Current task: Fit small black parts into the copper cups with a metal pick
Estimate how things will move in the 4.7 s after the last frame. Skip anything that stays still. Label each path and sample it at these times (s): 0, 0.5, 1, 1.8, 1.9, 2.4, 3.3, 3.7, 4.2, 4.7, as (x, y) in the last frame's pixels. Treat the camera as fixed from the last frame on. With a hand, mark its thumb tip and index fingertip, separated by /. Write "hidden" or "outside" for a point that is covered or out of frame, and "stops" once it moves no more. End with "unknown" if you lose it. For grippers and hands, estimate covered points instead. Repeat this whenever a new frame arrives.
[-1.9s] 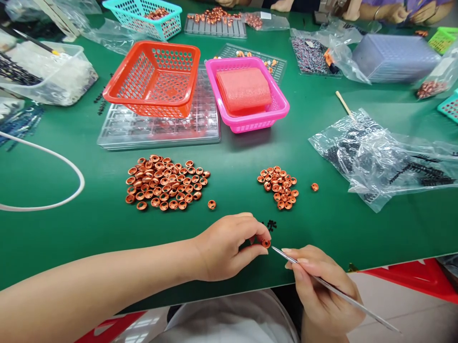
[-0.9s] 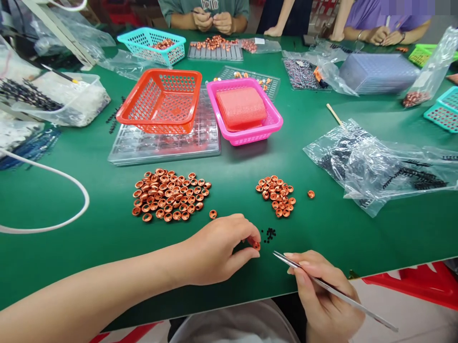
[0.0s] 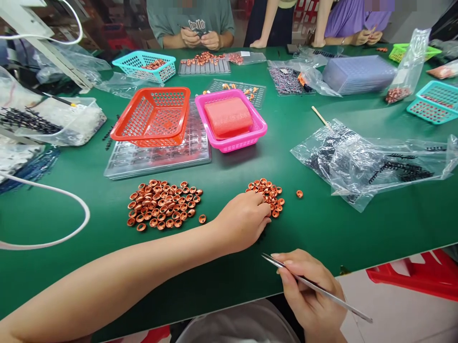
metal tweezers: (316, 288) (319, 281) (306, 259) (309, 262) (309, 263) (309, 263) (310, 251) (308, 250) (303, 256) (302, 255)
left hand: (270, 218)/(267, 220) (238, 243)/(240, 251) (243, 256)/(242, 252) (243, 249)/(245, 244) (242, 248)/(247, 242) (242, 246)/(245, 243) (245, 242)/(252, 241) stops
right hand: (285, 273)/(287, 267) (287, 268)/(291, 263) (281, 251)/(284, 249) (282, 251)/(285, 250) (282, 251)/(285, 250) (281, 253)/(284, 250) (283, 244)/(284, 242) (280, 243)/(281, 240) (276, 251)/(276, 245) (277, 250)/(276, 245)

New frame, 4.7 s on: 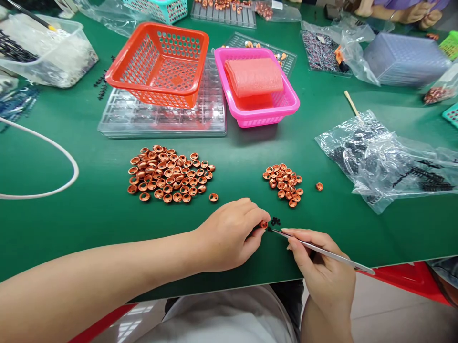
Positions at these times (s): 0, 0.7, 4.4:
metal tweezers: (322, 251) (332, 264) hidden
right hand: (293, 241)/(293, 236) (298, 247)/(301, 244) unknown

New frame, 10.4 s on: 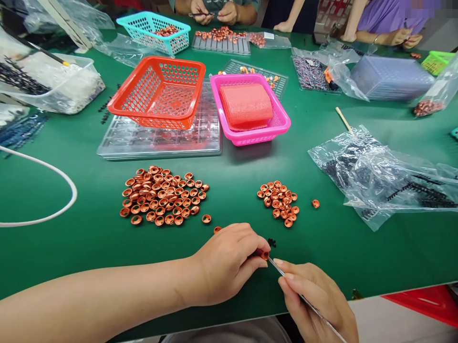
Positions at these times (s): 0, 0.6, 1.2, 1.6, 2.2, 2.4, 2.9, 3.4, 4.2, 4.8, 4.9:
metal tweezers: (311, 306) (313, 305) (315, 306) (313, 304) (319, 304) (322, 305) (318, 306) (323, 308) (321, 311) (315, 310) (315, 310)

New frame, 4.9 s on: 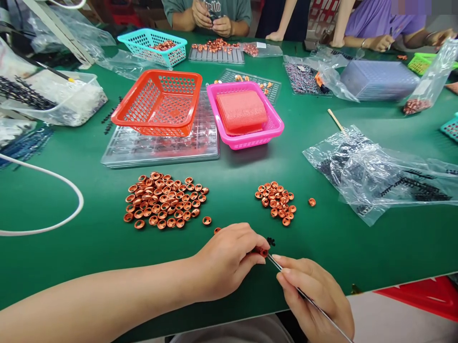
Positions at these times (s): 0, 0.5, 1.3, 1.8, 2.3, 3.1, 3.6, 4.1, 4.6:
metal tweezers: (313, 302) (317, 302) (317, 302) (319, 303) (322, 299) (330, 304) (350, 294) (348, 294) hidden
copper cup: (264, 253) (264, 252) (264, 253) (264, 253) (264, 256) (268, 258) (270, 264) stops
left hand: (265, 255)/(269, 254) (264, 255)/(269, 254) (264, 257)/(270, 256) (264, 256)/(269, 255) (264, 257)/(269, 258) (265, 262)/(271, 265) (268, 267)/(274, 261) stops
right hand: (288, 281)/(285, 275) (290, 278)/(289, 275) (290, 281)/(287, 275) (288, 279)/(286, 273) (288, 279)/(286, 274) (291, 282)/(290, 278) (318, 277)/(326, 277) (311, 279)/(318, 275) (313, 295)/(301, 280)

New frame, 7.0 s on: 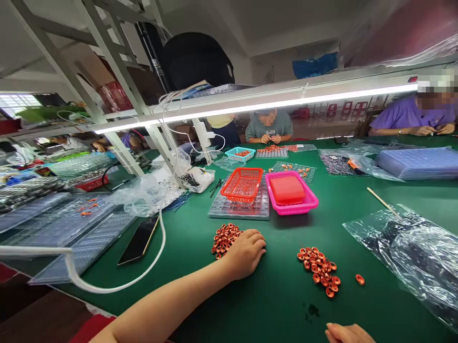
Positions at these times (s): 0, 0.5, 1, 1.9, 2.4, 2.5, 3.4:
metal tweezers: hidden hidden hidden (392, 311) (361, 270) (364, 274) (354, 281)
large pile of copper cups: (225, 240) (231, 241) (236, 240) (231, 242) stops
small pile of copper cups: (319, 269) (319, 269) (319, 269) (319, 269) (328, 275) (321, 272) (318, 269)
left hand: (263, 252)/(267, 249) (228, 239)/(221, 226) (225, 218)/(222, 213) (308, 277)/(305, 245) (322, 265)/(327, 247) (313, 262)/(318, 245) (293, 262)/(297, 251)

